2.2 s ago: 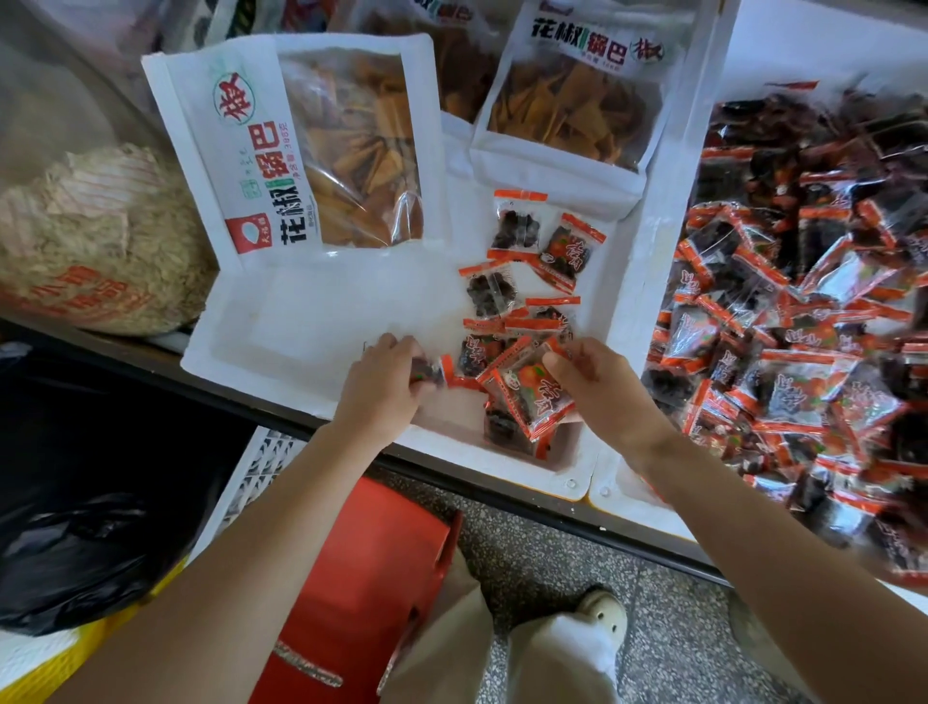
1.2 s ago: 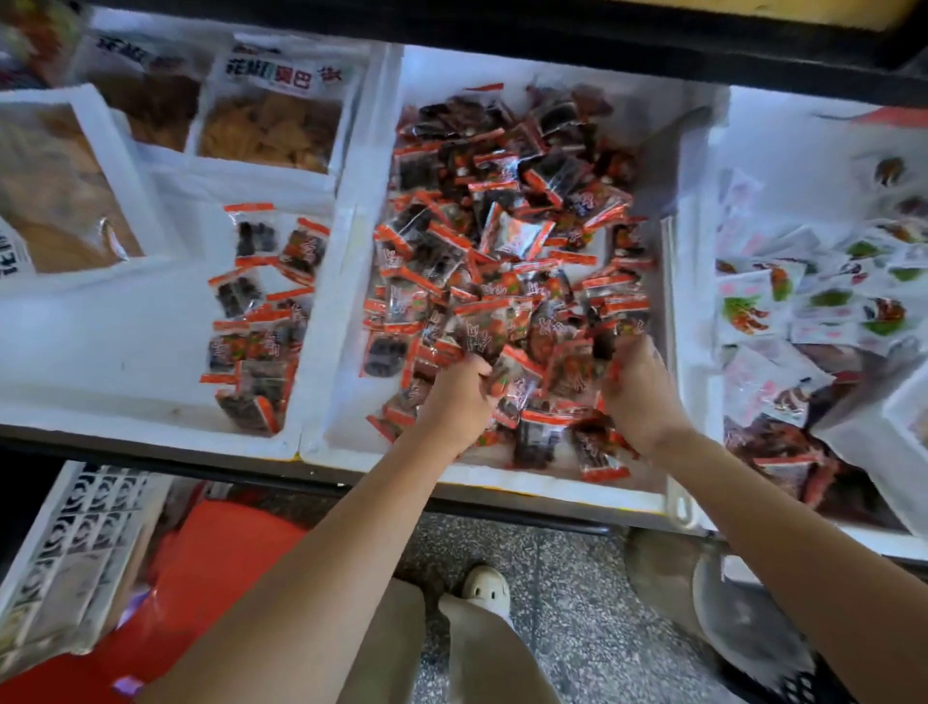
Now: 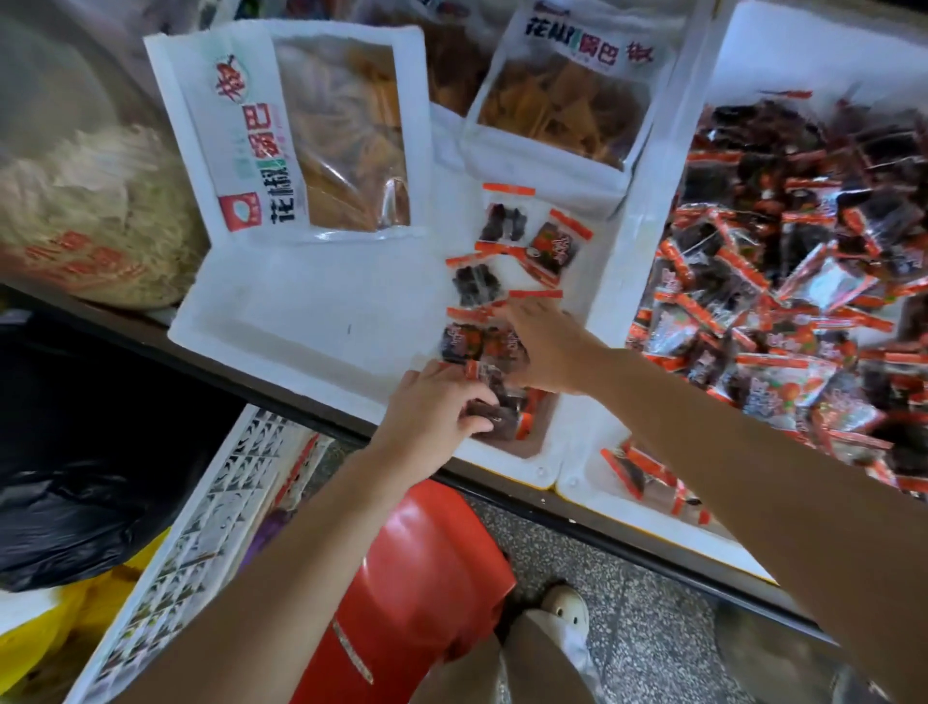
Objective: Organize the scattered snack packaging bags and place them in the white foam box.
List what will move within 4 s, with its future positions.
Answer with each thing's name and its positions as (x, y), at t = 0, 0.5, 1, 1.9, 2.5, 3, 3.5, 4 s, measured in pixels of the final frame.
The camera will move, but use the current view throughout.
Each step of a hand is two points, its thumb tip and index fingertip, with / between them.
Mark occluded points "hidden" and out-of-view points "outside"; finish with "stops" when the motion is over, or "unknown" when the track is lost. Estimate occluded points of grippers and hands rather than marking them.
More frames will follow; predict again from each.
bunch of red-edged snack packets: (490, 395) (411, 339) (512, 350) (654, 368) (819, 479) (752, 451) hidden hidden
small red-edged snack packet: hidden hidden (454, 332) (473, 342) (744, 408) hidden hidden hidden
left hand: (493, 410)/(496, 387) (382, 335)/(392, 337) (495, 348)/(503, 337) (486, 355)/(472, 342) (761, 419)/(741, 379) (641, 423)/(651, 399) (482, 284)/(477, 245) (490, 309)/(469, 278)
right hand: (501, 376)/(498, 302) (468, 379)/(465, 330) (518, 364)/(523, 334) (646, 355)/(657, 359) (816, 451)/(835, 442) (800, 423)/(805, 373) (536, 310)/(535, 255) (511, 313)/(527, 285)

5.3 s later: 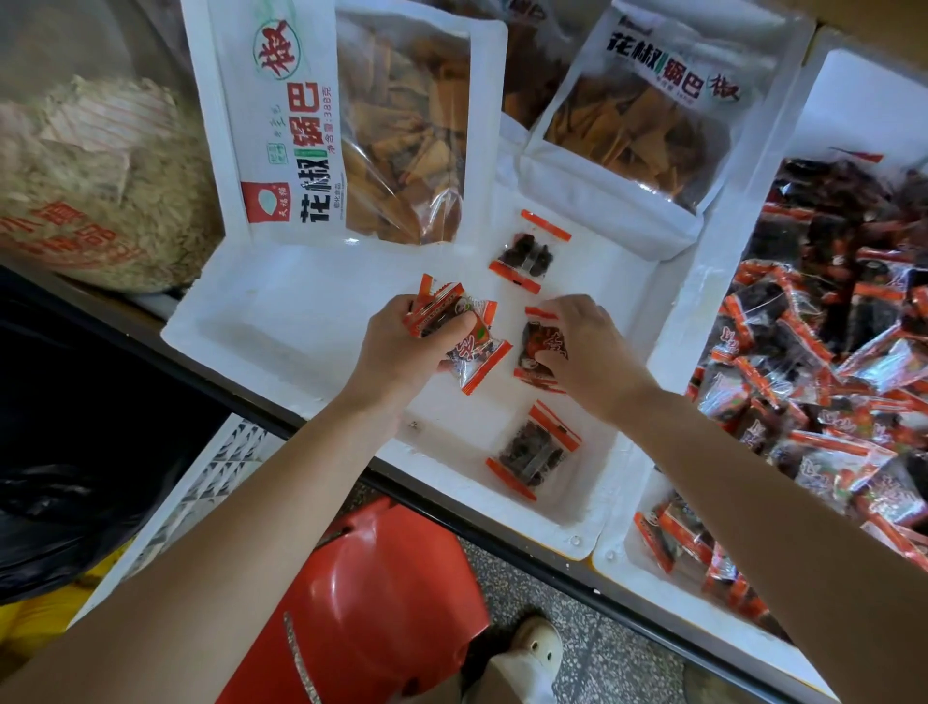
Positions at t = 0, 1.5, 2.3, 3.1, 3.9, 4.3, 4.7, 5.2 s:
small red-edged snack packet: (461, 337) (433, 389) (448, 323) (510, 352) hidden hidden hidden hidden
small red-edged snack packet: (542, 348) (430, 361) hidden hidden hidden hidden hidden hidden
small red-edged snack packet: (534, 450) (522, 423) (436, 288) (498, 315) hidden hidden hidden hidden
small red-edged snack packet: (529, 251) (529, 251) (525, 252) (587, 341) hidden hidden hidden hidden
left hand: (469, 310)/(452, 306) (452, 375)/(423, 348) (470, 314)/(430, 281) (543, 335)/(503, 305) outside/(868, 447) outside outside outside
right hand: (537, 346)/(545, 293) (517, 407)/(533, 400) (523, 262)/(526, 244) (614, 325)/(611, 322) outside outside outside outside

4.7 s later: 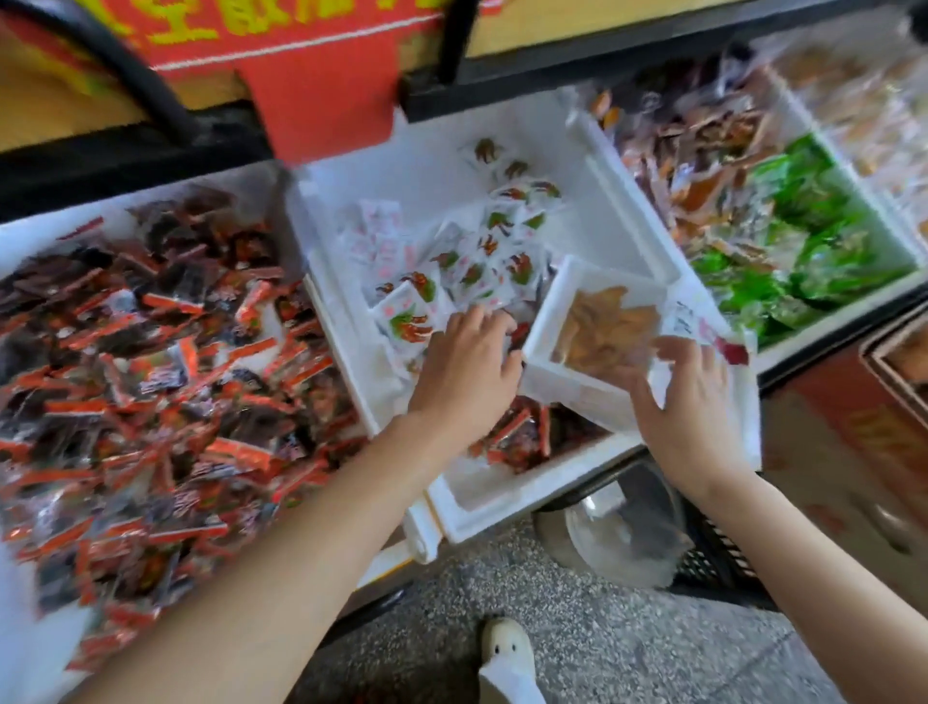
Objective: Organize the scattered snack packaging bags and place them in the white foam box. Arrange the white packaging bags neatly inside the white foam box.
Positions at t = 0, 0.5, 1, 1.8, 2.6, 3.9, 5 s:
large white bag of rice crisps: (638, 353) (628, 364) (627, 360) (146, 509) outside hidden hidden
left hand: (516, 341)/(512, 321) (653, 288)/(645, 272) (645, 265)/(631, 269) outside outside (444, 337)/(415, 285) (494, 378)/(501, 389)
right hand: (632, 366)/(653, 347) (731, 370)/(743, 332) (731, 394)/(770, 392) (282, 478)/(291, 495) outside (450, 380)/(464, 309) (549, 373)/(563, 385)

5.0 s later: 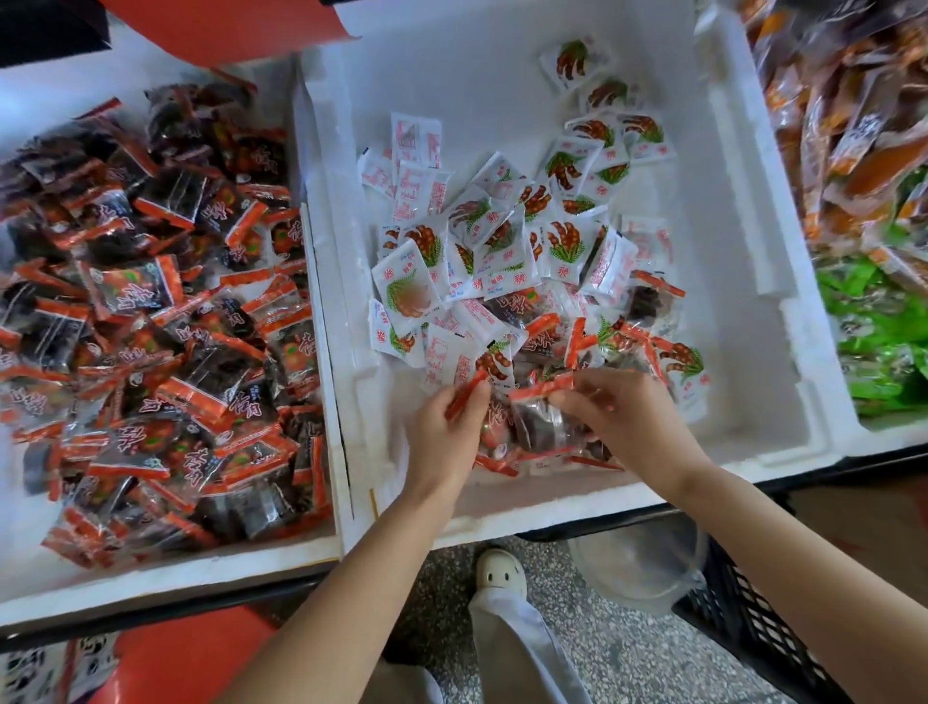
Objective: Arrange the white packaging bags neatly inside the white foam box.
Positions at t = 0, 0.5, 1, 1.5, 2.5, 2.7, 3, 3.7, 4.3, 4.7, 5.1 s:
bunch of red-edged snack packets: (471, 399) (516, 393) (490, 391) (473, 372) (265, 388) (137, 393) (148, 358) hidden hidden hidden hidden
small red-edged snack packet: hidden (591, 357) (569, 378) (518, 375) (342, 368) (231, 358) (195, 370) hidden hidden hidden hidden
left hand: (484, 379)/(493, 391) (547, 387)/(520, 370) (511, 386)/(483, 375) (500, 364)/(481, 363) (283, 392)/(252, 387) (156, 386)/(121, 386) (109, 349)/(50, 329) (419, 310)/(435, 257) (421, 258)/(454, 218) (498, 338)/(497, 304) (485, 331)/(480, 328)
right hand: (552, 392)/(563, 413) (574, 378)/(601, 329) (597, 386)/(599, 368) (511, 375)/(495, 373) (333, 378)/(329, 360) (231, 352)/(236, 331) (225, 377)/(205, 331) (480, 336)/(499, 267) (527, 195)/(529, 152) (520, 342)/(511, 278) (545, 301)/(532, 291)

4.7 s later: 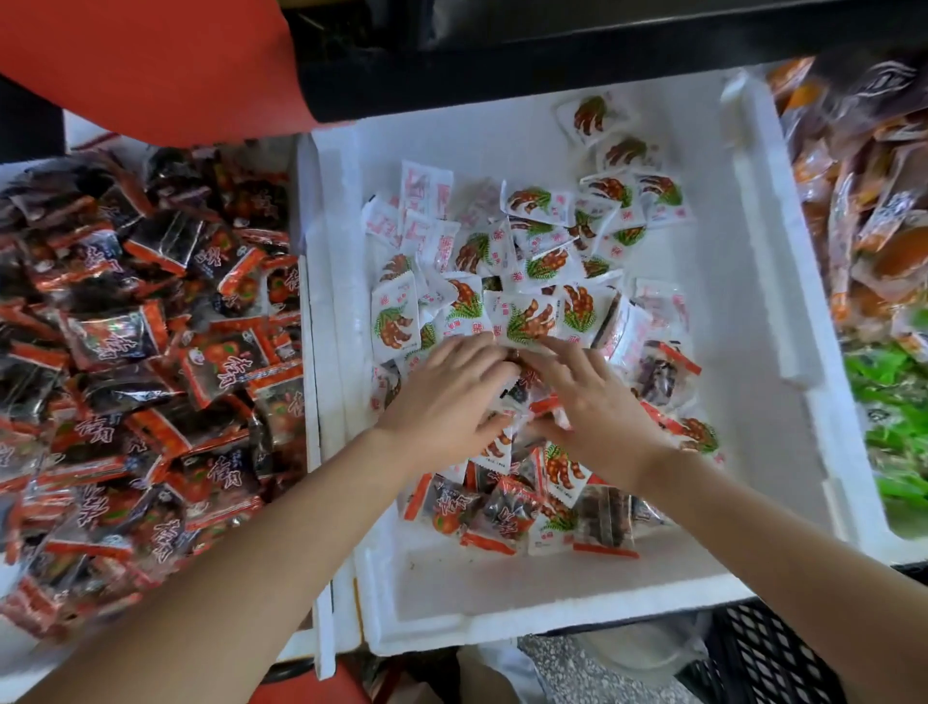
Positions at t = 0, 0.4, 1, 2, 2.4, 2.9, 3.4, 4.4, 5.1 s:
bunch of red-edged snack packets: hidden hidden (410, 385) (394, 435) (396, 413) (435, 443) (417, 447) outside outside
small red-edged snack packet: hidden hidden hidden (474, 455) (493, 426) (450, 440) (432, 444) hidden hidden
left hand: (501, 408)/(501, 369) (487, 405)/(482, 398) (414, 366)/(415, 353) (409, 413)/(405, 404) (400, 404)/(404, 385) (454, 444)/(430, 414) (429, 440)/(404, 417) outside outside
right hand: (524, 414)/(518, 344) (553, 378)/(539, 364) (503, 430)/(518, 370) (464, 466)/(472, 437) (526, 405)/(517, 406) (504, 439)/(511, 408) (485, 529)/(499, 480) (6, 553)/(45, 518) (92, 620)/(56, 515)

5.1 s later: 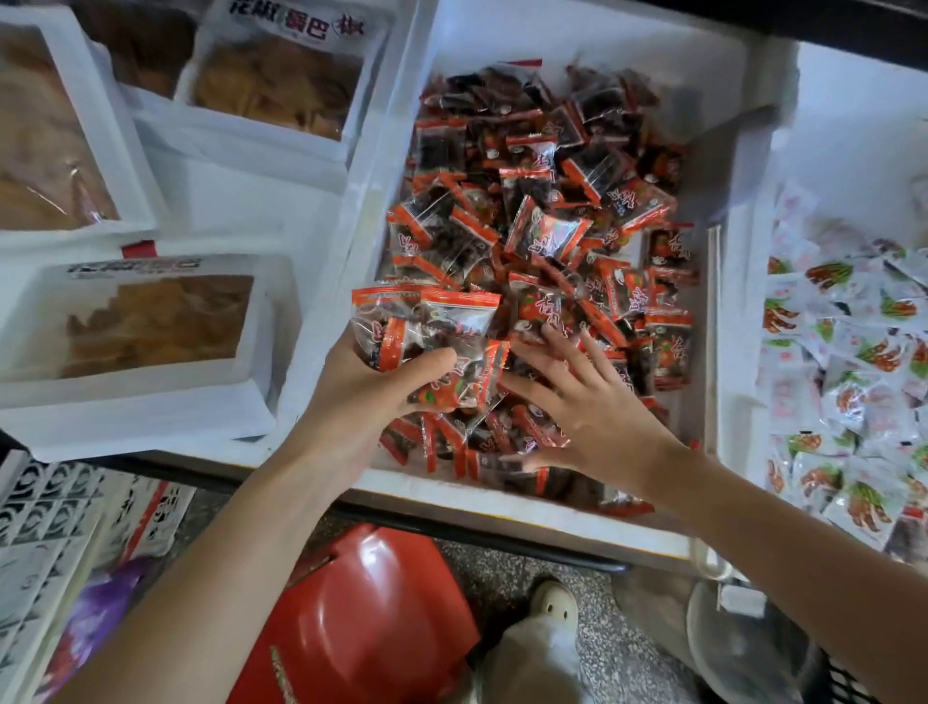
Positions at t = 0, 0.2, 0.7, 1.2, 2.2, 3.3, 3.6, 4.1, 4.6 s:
bunch of red-edged snack packets: (428, 345) (420, 328) (419, 315) (415, 331) (469, 339) hidden hidden hidden hidden
small red-edged snack packet: hidden hidden hidden hidden hidden (762, 508) (890, 465) outside (919, 465)
left hand: (459, 366)/(426, 308) (451, 345)/(399, 281) (450, 324)/(393, 281) (435, 352)/(410, 308) (485, 342)/(460, 345) (742, 491)/(740, 479) (903, 465)/(897, 456) outside outside/(927, 452)
right hand: (514, 459)/(501, 363) (531, 373)/(491, 293) (536, 384)/(499, 309) (537, 294)/(496, 238) (561, 374)/(581, 338) (893, 541)/(900, 506) outside outside outside

